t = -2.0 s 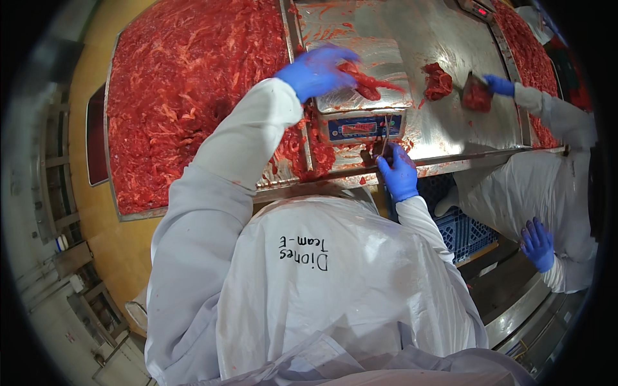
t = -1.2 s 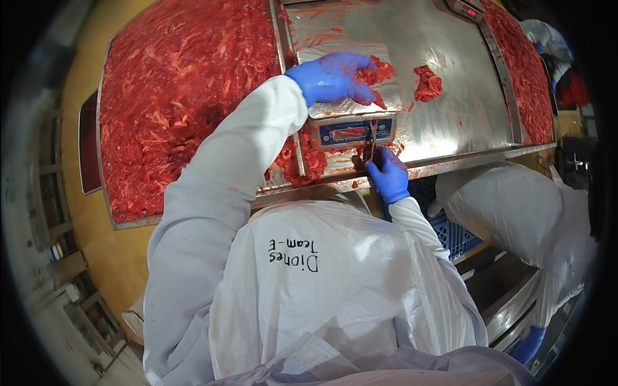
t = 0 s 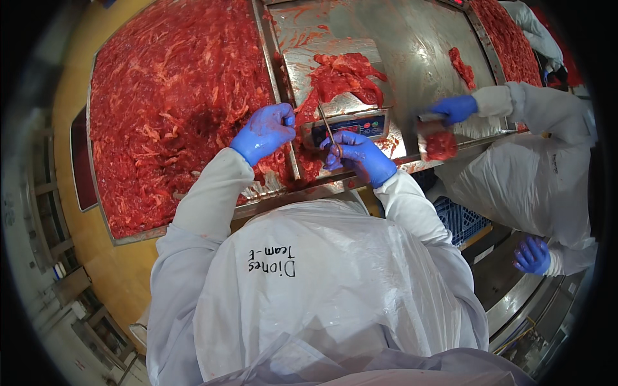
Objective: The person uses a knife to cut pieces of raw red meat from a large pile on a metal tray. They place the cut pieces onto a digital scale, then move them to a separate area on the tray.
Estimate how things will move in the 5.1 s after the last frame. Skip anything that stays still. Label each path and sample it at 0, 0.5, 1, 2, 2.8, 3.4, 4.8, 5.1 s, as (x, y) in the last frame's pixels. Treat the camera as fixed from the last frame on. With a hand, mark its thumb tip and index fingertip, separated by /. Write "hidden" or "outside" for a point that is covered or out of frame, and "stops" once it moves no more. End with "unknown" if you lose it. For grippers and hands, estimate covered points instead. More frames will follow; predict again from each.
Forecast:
metal scissors: (328, 130) (343, 167) (355, 119) (371, 163) (340, 105) (404, 129) (333, 99) (304, 151)
portion of raw red meat: (345, 78) (345, 78) (346, 81) (344, 79) (344, 78) (346, 76) (353, 80) (409, 77)
left hand: (293, 136)/(291, 132) (217, 127)/(214, 112) (317, 117)/(317, 109) (219, 139)/(217, 132) (310, 116)/(309, 113) (258, 91)/(252, 74) (311, 110)/(314, 101) (256, 132)/(256, 124)
right hand: (331, 140)/(322, 140) (348, 181)/(340, 171) (365, 138)/(354, 140) (380, 170)/(373, 162) (349, 126)/(340, 126) (393, 142)/(393, 134) (339, 111)/(330, 113) (322, 168)/(313, 163)

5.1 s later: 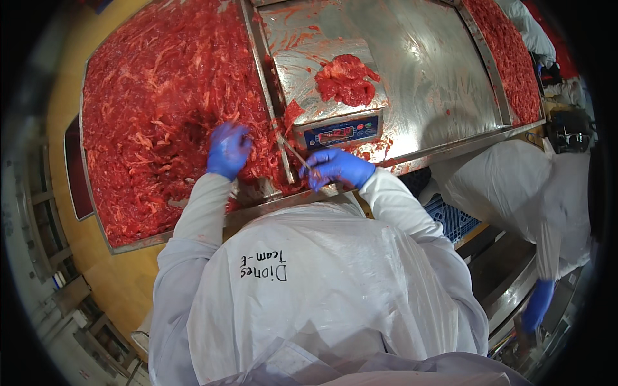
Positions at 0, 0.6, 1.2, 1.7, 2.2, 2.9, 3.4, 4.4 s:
metal scissors: (296, 155) (387, 98) (307, 122) (340, 88) (357, 141) (354, 143) (355, 141) (348, 149)
portion of raw red meat: hidden hidden hidden hidden (277, 111) (339, 85) stops
left hand: (248, 137)/(248, 129) (238, 104)/(243, 97) (296, 85)/(301, 58) (257, 147)/(238, 129) (282, 111)/(280, 109) (270, 153)/(270, 147) (275, 107)/(271, 84) (256, 192)/(259, 190)
right hand: (316, 171)/(306, 167) (374, 128)/(371, 114) (313, 129)/(309, 108) (335, 112)/(346, 80) (354, 162)/(361, 149) (353, 165)/(360, 150) (353, 163)/(360, 152) (347, 169)/(353, 153)

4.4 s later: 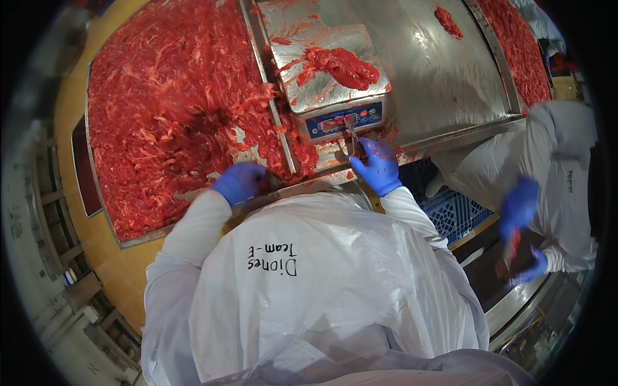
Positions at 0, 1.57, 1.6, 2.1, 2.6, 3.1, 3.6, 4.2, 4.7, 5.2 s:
metal scissors: (352, 138) (394, 109) (394, 108) (389, 137) (403, 89) (380, 112) (380, 133) (404, 123) (275, 130) (414, 83)
portion of raw red meat: (342, 68) (342, 68) (342, 68) (342, 68) (340, 82) (415, 50) stops
left hand: (260, 182)/(263, 180) (281, 167)/(288, 163) (290, 149)/(298, 144) (255, 69)/(246, 52) (296, 65)/(270, 38) (257, 97)/(253, 81) (263, 158)/(261, 157) (245, 106)/(236, 89) (266, 94)/(253, 65) (264, 137)/(263, 112)
right hand: (352, 158)/(359, 142) (370, 131)/(375, 107) (370, 130)/(374, 107) (388, 143)/(390, 136) (372, 91)/(380, 79) (372, 127)/(370, 113) (391, 158)/(389, 148) (391, 134)/(391, 125) (291, 136)/(287, 109) (394, 88)/(405, 75)

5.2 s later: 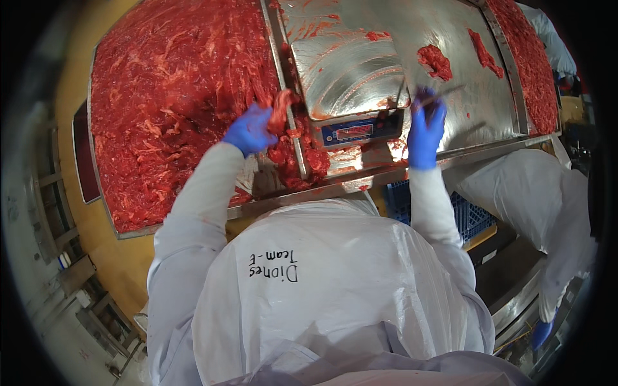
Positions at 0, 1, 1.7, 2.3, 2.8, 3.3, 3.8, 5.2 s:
metal scissors: (432, 98) (420, 103) (418, 111) (413, 140) (327, 177) (331, 159) (424, 91) (345, 110)
portion of raw red meat: (278, 113) (361, 78) (349, 72) (349, 72) (349, 72) (349, 72) (351, 75) (358, 73)
left hand: (273, 138)/(274, 112) (354, 81)/(361, 61) (323, 120)/(320, 118) (290, 188)/(292, 180) (290, 192)/(293, 177) (275, 193)/(274, 187) (338, 93)/(348, 70) (314, 126)/(319, 121)
right hand: (411, 101)/(422, 89) (418, 111)/(414, 112) (404, 127)/(400, 114) (407, 162)/(401, 149) (340, 181)/(334, 159) (350, 178)/(344, 171) (403, 109)/(405, 92) (346, 128)/(339, 127)

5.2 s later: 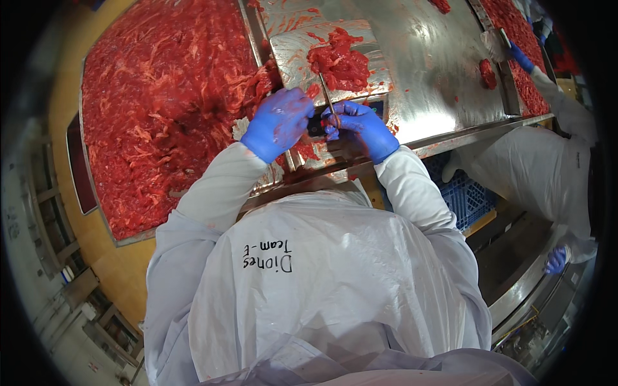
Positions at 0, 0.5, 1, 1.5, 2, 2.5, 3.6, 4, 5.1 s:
metal scissors: (328, 100) (384, 144) (372, 95) (352, 111) (286, 153) (364, 71) (396, 96) (396, 114) (320, 106)
portion of raw red meat: (340, 63) (339, 62) (344, 67) (335, 66) (336, 61) (341, 59) (430, 74) (430, 74) hidden
portion of raw red meat: hidden hidden hidden hidden hidden hidden (185, 128) (260, 110) (327, 57)
left hand: (299, 118)/(303, 113) (214, 101)/(208, 108) (328, 73)/(338, 56) (303, 113)/(307, 104) (242, 109)/(237, 94) (314, 65)/(318, 32) (214, 139)/(205, 133) (260, 120)/(266, 115) (296, 112)/(293, 93)
right hand: (331, 118)/(324, 118) (388, 152)/(385, 142) (371, 117)/(361, 103) (362, 131)/(352, 126) (305, 170)/(295, 165) (361, 101)/(354, 88) (383, 110)/(385, 101) (379, 124)/(385, 113) (337, 116)/(321, 124)

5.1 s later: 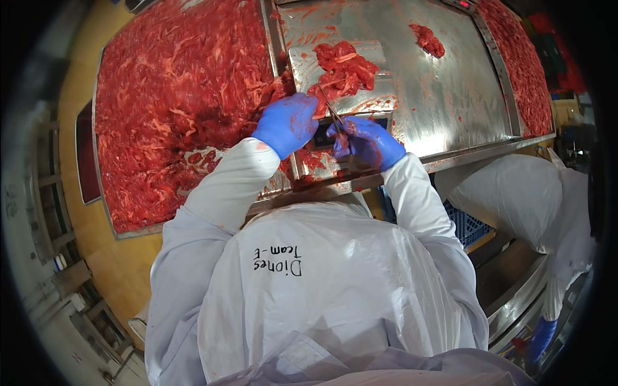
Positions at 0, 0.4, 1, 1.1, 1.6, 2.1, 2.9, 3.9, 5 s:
metal scissors: (334, 117) (330, 118) (404, 133) (400, 123) (350, 114) (343, 122) (302, 157) (335, 148) (286, 136)
portion of raw red meat: (342, 71) (337, 73) (341, 71) (341, 71) (355, 84) (347, 85) stops
left hand: (310, 121)/(308, 104) (307, 128)/(303, 119) (246, 107)/(245, 90) (273, 70)/(273, 46) (334, 113)/(332, 103) (315, 117)/(315, 109) (264, 135)/(263, 128) (289, 146)/(287, 142) (260, 98)/(251, 75)
right hand: (349, 127)/(334, 134) (340, 123)/(327, 125) (387, 160)/(383, 148) (388, 145)/(386, 135) (357, 137)/(351, 132) (350, 135)/(340, 137) (324, 174)/(314, 169) (346, 176)/(338, 167) (299, 140)/(294, 113)

